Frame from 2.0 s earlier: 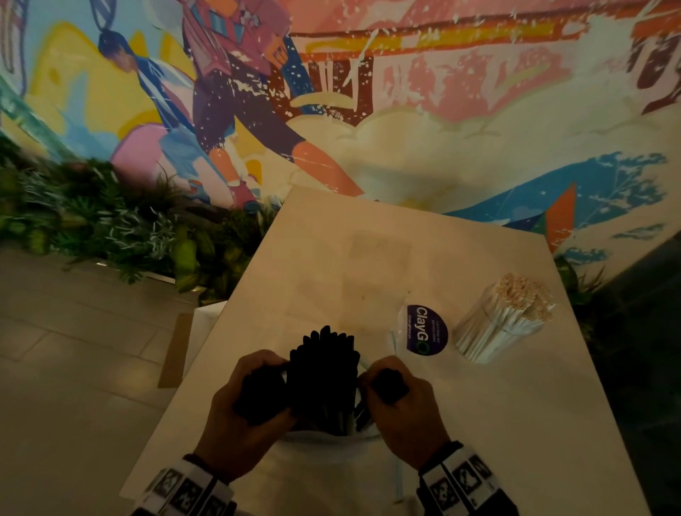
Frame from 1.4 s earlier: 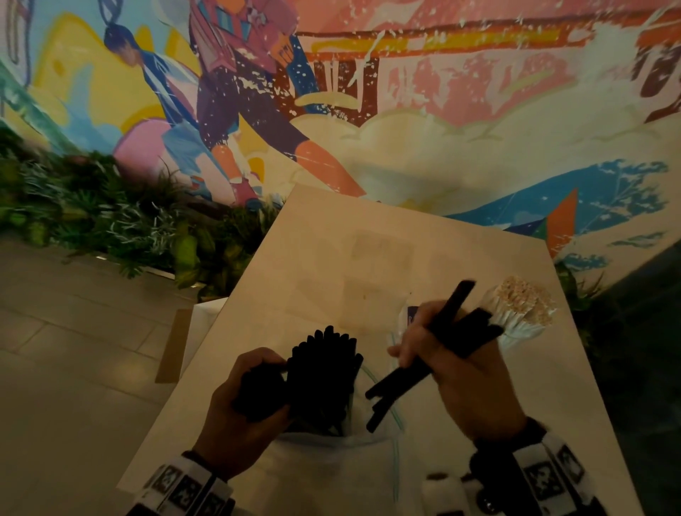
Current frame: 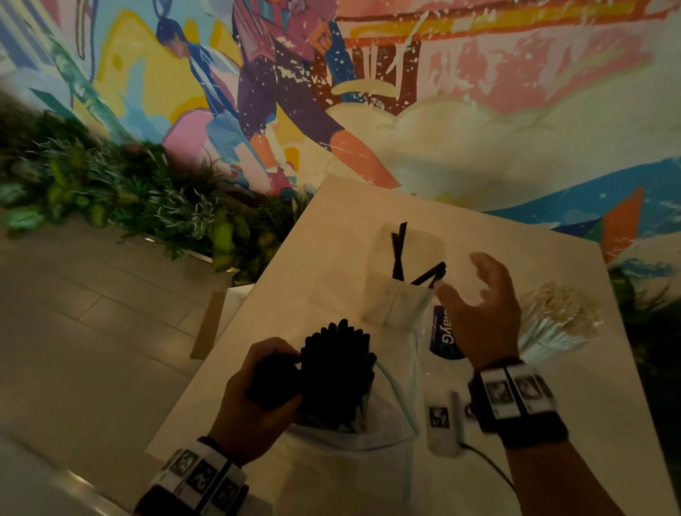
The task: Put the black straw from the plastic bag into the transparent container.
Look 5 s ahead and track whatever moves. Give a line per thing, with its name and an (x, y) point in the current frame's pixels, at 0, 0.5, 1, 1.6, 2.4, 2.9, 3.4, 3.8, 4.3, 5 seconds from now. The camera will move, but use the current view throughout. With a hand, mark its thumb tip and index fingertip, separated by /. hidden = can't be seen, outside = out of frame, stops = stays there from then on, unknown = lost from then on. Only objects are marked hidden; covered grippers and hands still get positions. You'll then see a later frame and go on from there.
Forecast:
large bundle of black straws in a plastic bag: (321, 378) (327, 377) (322, 376) (317, 368) (312, 378) (311, 377) (312, 375) (310, 374) (313, 372) (308, 366)
small bunch of black straws: hidden hidden (385, 386) (393, 382) (421, 386) (501, 198) (422, 267) (403, 269) stops
left hand: (303, 397)/(295, 354) (317, 399)/(306, 351) (303, 407)/(297, 359) (303, 397)/(293, 349) (296, 399)/(286, 356) (297, 403)/(285, 356) (297, 403)/(285, 355) (294, 399)/(281, 353) (300, 398)/(288, 350) (295, 389)/(283, 340)
right hand: (437, 283)/(465, 257) (344, 403)/(358, 338) (355, 389)/(364, 374) (375, 365)/(379, 370) (391, 382)/(403, 385) (476, 173)/(501, 169) (409, 240)/(428, 250) (417, 321)/(419, 307) (337, 428)/(360, 334) (349, 376)/(356, 370)

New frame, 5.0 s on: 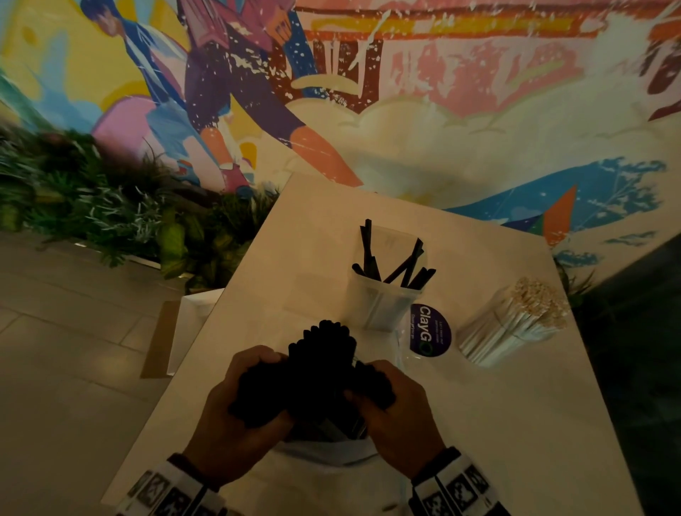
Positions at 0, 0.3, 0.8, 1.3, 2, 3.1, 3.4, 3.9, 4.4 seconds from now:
small bunch of black straws: (372, 384) (377, 391) (382, 400) (406, 383) (459, 204) (397, 264) stops
small bunch of black straws: hidden hidden hidden hidden hidden hidden hidden (370, 374) (384, 384)
right hand: (349, 391)/(353, 383) (352, 388)/(368, 385) (367, 403)/(365, 404) (376, 381)/(378, 386) (442, 181)/(448, 179) (372, 408)/(374, 327) (336, 405)/(360, 314) (347, 375)/(349, 362) (357, 372)/(372, 368)

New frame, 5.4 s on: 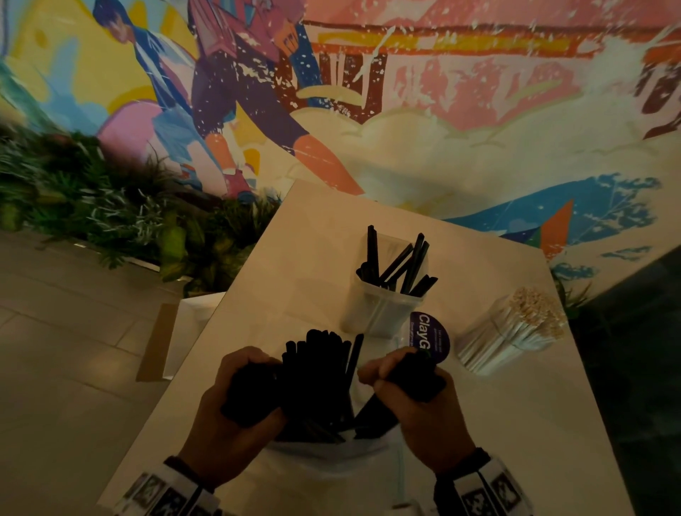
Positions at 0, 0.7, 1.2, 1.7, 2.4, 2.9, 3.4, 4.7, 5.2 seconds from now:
small bunch of black straws: (402, 390) (477, 229) (417, 267) (408, 268) (408, 268) (408, 268) (408, 268) (408, 268) hidden
small bunch of black straws: hidden hidden hidden hidden hidden (346, 377) (361, 382) (442, 351) (449, 244)
right hand: (378, 386)/(381, 383) (458, 208)/(478, 200) (400, 247)/(414, 266) (422, 316)/(436, 294) (352, 428)/(367, 347) (321, 388)/(330, 348) (337, 384)/(344, 376) (425, 348)/(445, 334) (436, 226)/(459, 223)

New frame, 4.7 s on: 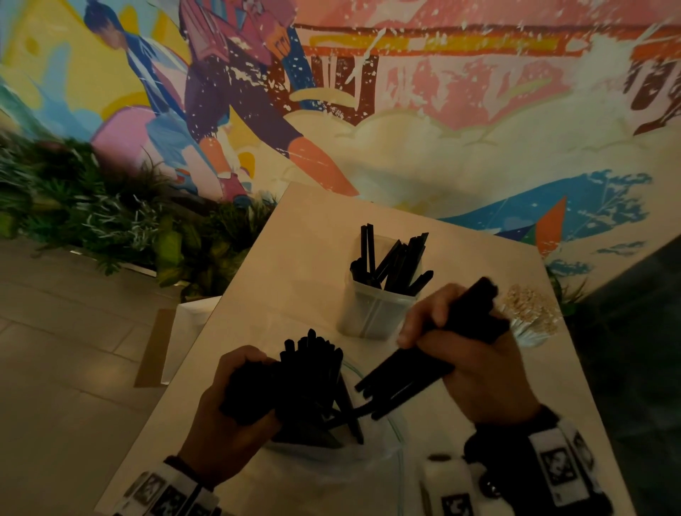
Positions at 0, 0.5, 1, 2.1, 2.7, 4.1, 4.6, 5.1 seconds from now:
small bunch of black straws: (434, 349) (440, 243) (446, 225) (380, 258) (376, 262) hidden hidden hidden
small bunch of black straws: hidden hidden hidden hidden hidden hidden (341, 393) (358, 389)
right hand: (417, 347)/(437, 332) (427, 225)/(448, 222) (437, 206)/(451, 206) (374, 247)/(393, 232) (388, 241)/(388, 233) (284, 439)/(332, 330) (311, 399)/(316, 374) (335, 384)/(340, 382)

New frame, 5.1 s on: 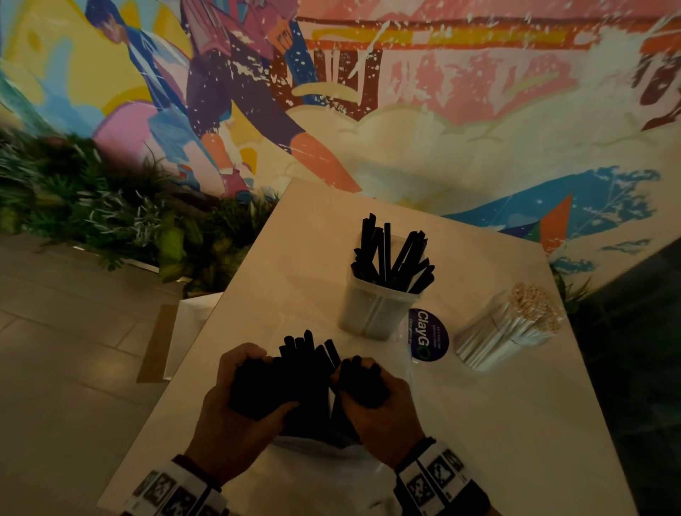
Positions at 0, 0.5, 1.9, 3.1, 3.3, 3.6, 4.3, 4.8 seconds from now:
small bunch of black straws: (360, 387) (372, 392) (411, 256) (415, 264) stops
right hand: (336, 382)/(341, 380) (352, 394)/(343, 390) (391, 248)/(424, 236) (322, 472)/(337, 348) (302, 440)/(337, 328) (298, 429)/(317, 345) (320, 402)/(331, 381) (315, 398)/(322, 383)

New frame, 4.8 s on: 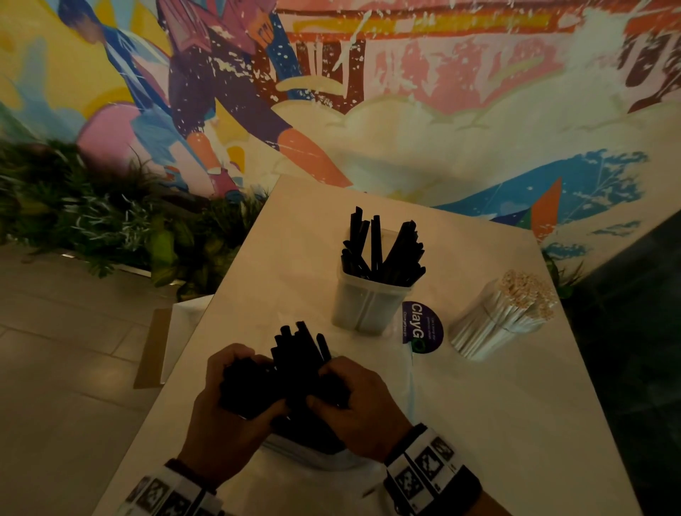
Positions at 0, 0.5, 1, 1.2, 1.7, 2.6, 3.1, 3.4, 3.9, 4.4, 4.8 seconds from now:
small bunch of black straws: (332, 389) (351, 392) (374, 379) (420, 318) (443, 217) (404, 246) (390, 241) (386, 252) stops
right hand: (308, 397)/(314, 381) (332, 386)/(338, 392) (346, 382)/(356, 382) (391, 317)/(408, 319) (426, 196)/(446, 194) (388, 244)/(417, 236) (371, 235)/(386, 228) (368, 211)/(407, 173) (358, 244)/(371, 217) (300, 447)/(322, 336) (314, 405)/(320, 375)

